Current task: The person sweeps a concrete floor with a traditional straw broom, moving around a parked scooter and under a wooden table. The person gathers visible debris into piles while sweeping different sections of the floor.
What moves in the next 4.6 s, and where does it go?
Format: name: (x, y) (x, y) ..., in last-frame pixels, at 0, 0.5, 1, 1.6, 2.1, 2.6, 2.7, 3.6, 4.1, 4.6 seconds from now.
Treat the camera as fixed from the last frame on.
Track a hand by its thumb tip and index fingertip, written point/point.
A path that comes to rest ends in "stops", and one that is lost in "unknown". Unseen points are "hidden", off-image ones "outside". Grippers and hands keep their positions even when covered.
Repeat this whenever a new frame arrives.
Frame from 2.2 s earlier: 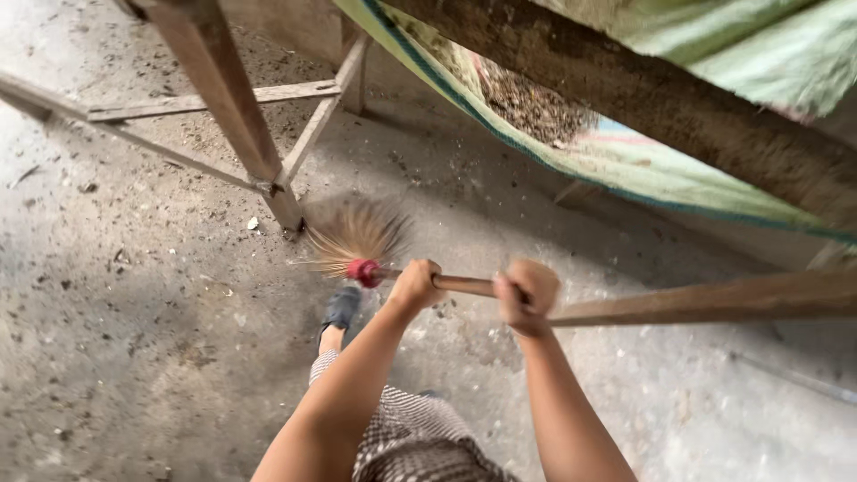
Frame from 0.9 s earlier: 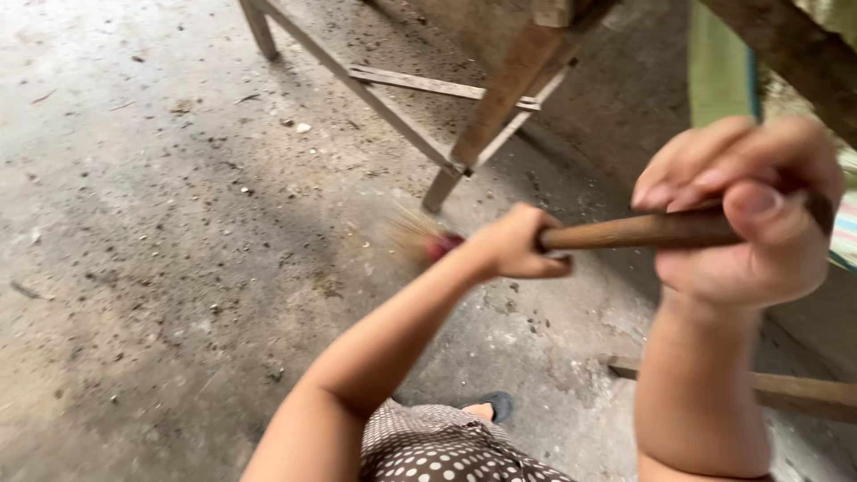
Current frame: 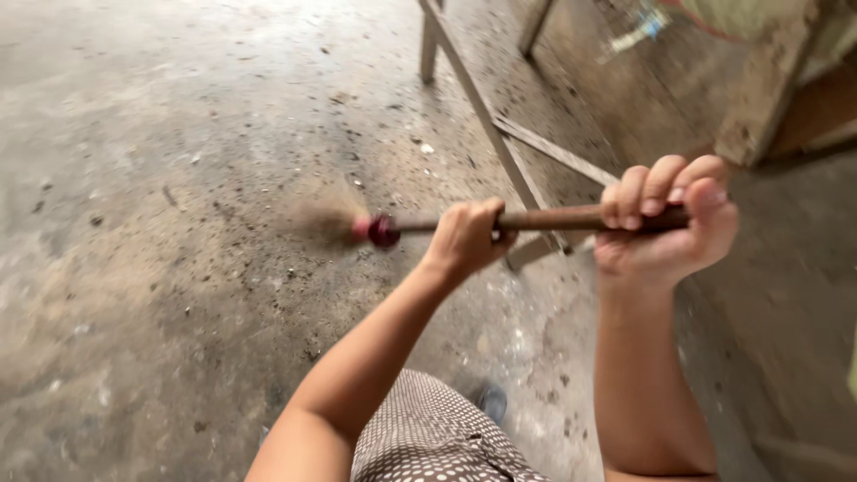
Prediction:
straw broom with wooden handle and pink collar: (418, 226) (433, 433) (464, 232) (406, 402) (265, 276) (188, 422) (191, 359) (69, 294) outside outside
left hand: (507, 228)/(494, 229) (458, 339)/(453, 344) (488, 212)/(490, 217) (427, 323)/(429, 332) (329, 226)/(342, 232) (229, 332)/(238, 357) (230, 301)/(239, 325) (154, 248)/(159, 256) (2, 54)/(14, 74) (80, 190)/(84, 198)
right hand: (702, 189)/(667, 211) (471, 274)/(477, 281) (527, 292)/(549, 285) (449, 313)/(452, 316) (318, 325)/(334, 317) (225, 343)/(236, 346) (215, 341)/(228, 342) (52, 242)/(65, 242) outside outside

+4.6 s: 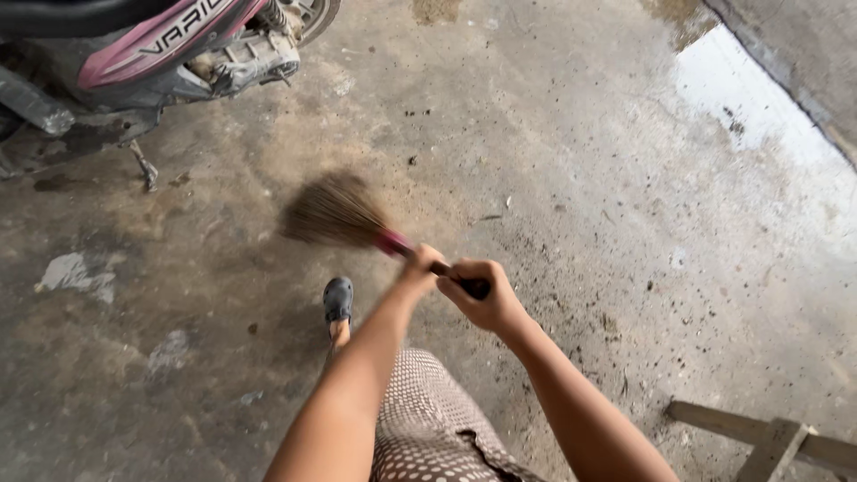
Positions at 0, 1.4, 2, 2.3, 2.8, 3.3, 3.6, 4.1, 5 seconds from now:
straw broom with wooden handle and pink collar: (399, 248) (224, 48) outside outside (438, 24) (362, 32) (370, 114) (355, 43) (406, 179)
left hand: (452, 263)/(446, 269) (305, 70)/(303, 79) (448, 23)/(445, 28) outside (498, 54)/(493, 64) (435, 89)/(426, 93) (422, 162)/(418, 163) (452, 99)/(438, 114) (475, 227)/(465, 234)
right hand: (444, 281)/(447, 291) outside outside outside outside outside (381, 92)/(382, 103) outside (517, 182)/(524, 220)

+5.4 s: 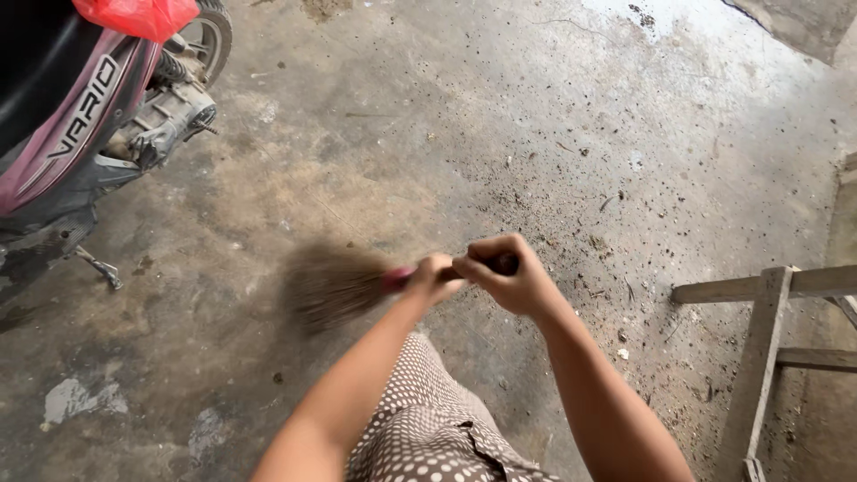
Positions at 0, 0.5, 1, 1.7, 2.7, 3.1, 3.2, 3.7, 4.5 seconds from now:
straw broom with wooden handle and pink collar: (403, 278) (443, 105) outside outside outside outside outside outside outside
left hand: (461, 274)/(455, 277) (503, 102)/(494, 101) outside outside outside outside outside outside outside
right hand: (460, 265)/(464, 278) (500, 12)/(498, 27) outside outside outside outside outside outside outside

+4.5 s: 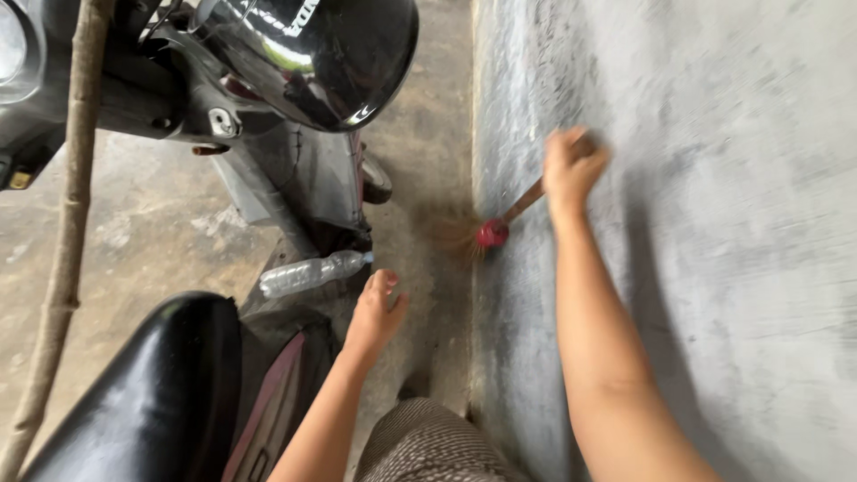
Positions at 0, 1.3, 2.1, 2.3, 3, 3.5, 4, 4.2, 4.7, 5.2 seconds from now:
straw broom with wooden handle and pink collar: (517, 209) (480, 413) outside outside outside outside outside outside outside outside
left hand: (406, 297)/(396, 281) outside outside outside outside outside outside outside outside outside
right hand: (566, 126)/(559, 144) (537, 389)/(532, 407) outside outside outside outside outside outside outside unknown

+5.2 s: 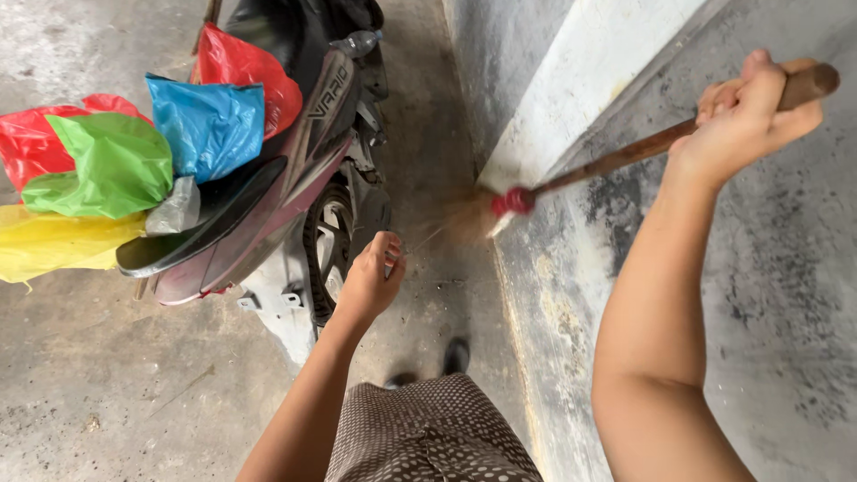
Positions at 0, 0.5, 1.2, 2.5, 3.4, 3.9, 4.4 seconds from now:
straw broom with wooden handle and pink collar: (576, 175) (531, 252) (526, 319) (533, 410) (555, 433) outside outside
left hand: (403, 258)/(395, 245) (418, 272)/(409, 257) (478, 327)/(477, 303) (585, 384)/(577, 378) (616, 407)/(614, 395) (585, 479)/(580, 477) outside
right hand: (739, 87)/(731, 106) (606, 185)/(627, 194) (605, 278)/(606, 299) (745, 421)/(720, 429) outside outside outside

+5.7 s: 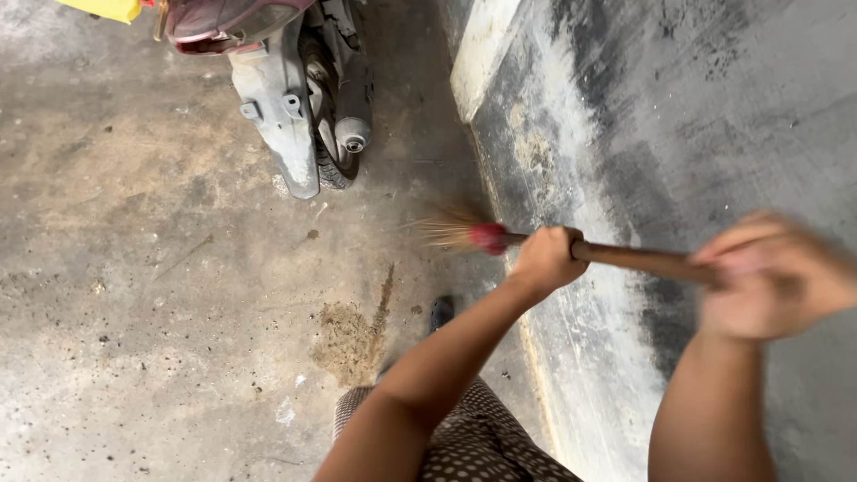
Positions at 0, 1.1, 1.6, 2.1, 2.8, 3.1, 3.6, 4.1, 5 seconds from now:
straw broom with wooden handle and pink collar: (516, 240) (387, 440) (494, 439) outside outside outside outside outside (200, 367)
left hand: (569, 257)/(574, 260) (443, 401)/(439, 404) (544, 426)/(539, 428) (514, 469)/(509, 473) outside outside outside (366, 468)/(352, 457) (291, 353)/(286, 340)
right hand: (722, 244)/(715, 255) (537, 398)/(531, 413) outside outside outside outside outside outside (244, 363)/(259, 380)

